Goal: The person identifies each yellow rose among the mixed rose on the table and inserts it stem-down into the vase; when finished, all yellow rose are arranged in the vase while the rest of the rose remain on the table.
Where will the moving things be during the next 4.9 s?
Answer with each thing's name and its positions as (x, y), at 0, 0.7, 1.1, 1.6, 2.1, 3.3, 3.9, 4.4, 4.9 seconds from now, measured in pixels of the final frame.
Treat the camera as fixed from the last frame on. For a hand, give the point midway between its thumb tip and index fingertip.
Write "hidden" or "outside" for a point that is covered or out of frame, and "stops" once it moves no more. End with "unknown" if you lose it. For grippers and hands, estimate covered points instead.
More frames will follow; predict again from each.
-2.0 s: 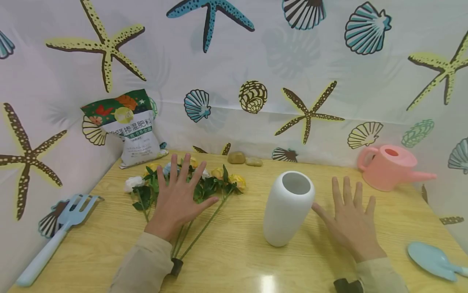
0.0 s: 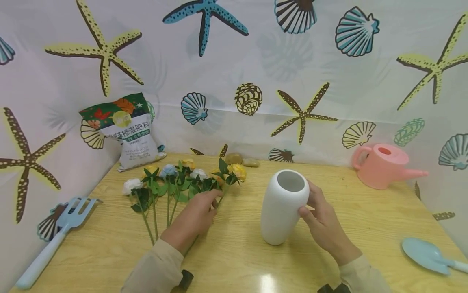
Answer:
yellow rose: (234, 174) (199, 141) (158, 132) (137, 127) (175, 117) (261, 125) (271, 147) (276, 156) (275, 157)
left hand: (216, 199) (210, 170) (189, 154) (186, 142) (218, 145) (268, 160) (271, 166) (270, 168) (266, 169)

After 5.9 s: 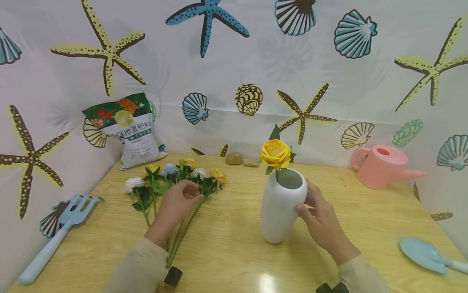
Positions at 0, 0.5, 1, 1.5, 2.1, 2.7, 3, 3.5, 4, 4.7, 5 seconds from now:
yellow rose: (216, 177) (216, 177) (219, 177) (224, 171) (222, 135) (196, 83) (169, 70) (170, 71) (217, 77) (255, 93) (249, 98)
left hand: (198, 189) (193, 205) (192, 202) (200, 199) (211, 180) (221, 150) (223, 139) (230, 135) (251, 140) (264, 151) (258, 148)

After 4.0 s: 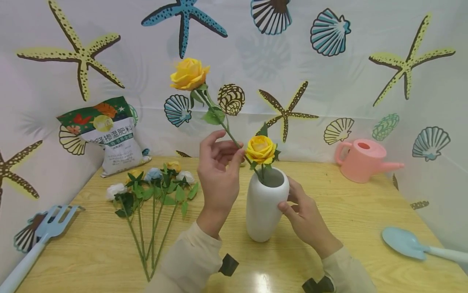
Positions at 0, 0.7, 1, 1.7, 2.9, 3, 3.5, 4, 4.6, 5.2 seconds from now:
yellow rose: (192, 78) (233, 94) (227, 99) (216, 108) (252, 137) (258, 140) (261, 145) stops
left hand: (230, 141) (245, 151) (238, 149) (237, 147) (252, 163) (253, 164) (246, 166) (209, 168) (163, 179) (160, 189)

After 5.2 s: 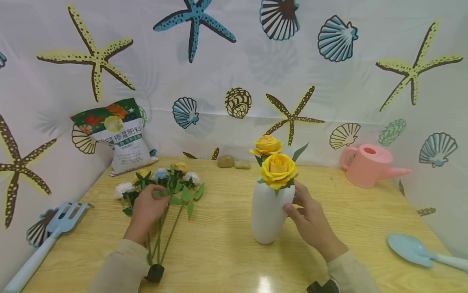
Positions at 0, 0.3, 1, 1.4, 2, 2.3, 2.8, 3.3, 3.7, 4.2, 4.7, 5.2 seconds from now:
yellow rose: (179, 168) (179, 168) (175, 122) (186, 85) (196, 47) (198, 46) (220, 60) (243, 87) (256, 104) (251, 104) (249, 119) (257, 129)
left hand: (166, 189) (167, 193) (182, 164) (206, 146) (224, 123) (226, 121) (239, 129) (252, 148) (254, 151) (240, 136) (247, 142) (253, 147)

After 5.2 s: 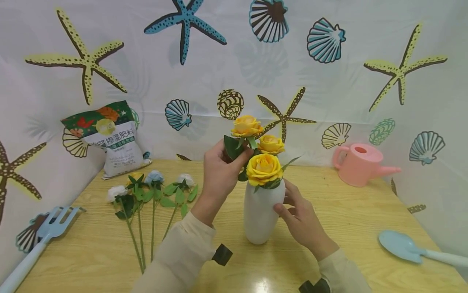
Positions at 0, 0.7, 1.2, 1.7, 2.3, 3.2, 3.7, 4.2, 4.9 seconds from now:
yellow rose: (247, 129) (259, 135) (258, 135) stops
yellow rose: (135, 179) (135, 179) (135, 179) (135, 179) (135, 179) (135, 178) (128, 165) (152, 108) (139, 72)
left hand: (244, 147) (250, 153) (237, 153) (188, 161) (143, 186) (139, 202) (138, 191) (166, 159) (197, 142)

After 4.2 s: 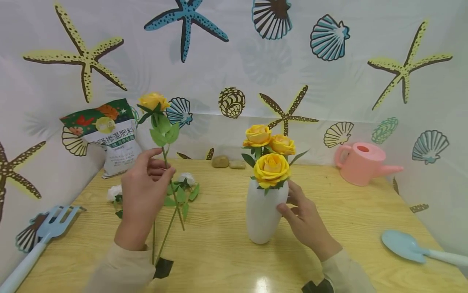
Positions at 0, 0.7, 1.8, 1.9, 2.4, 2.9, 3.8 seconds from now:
yellow rose: (154, 107) (142, 70) (219, 99) (226, 108) (235, 128) (231, 125) (248, 134)
left hand: (167, 158) (199, 141) (241, 156) (242, 156) (245, 160) (240, 153) (246, 161)

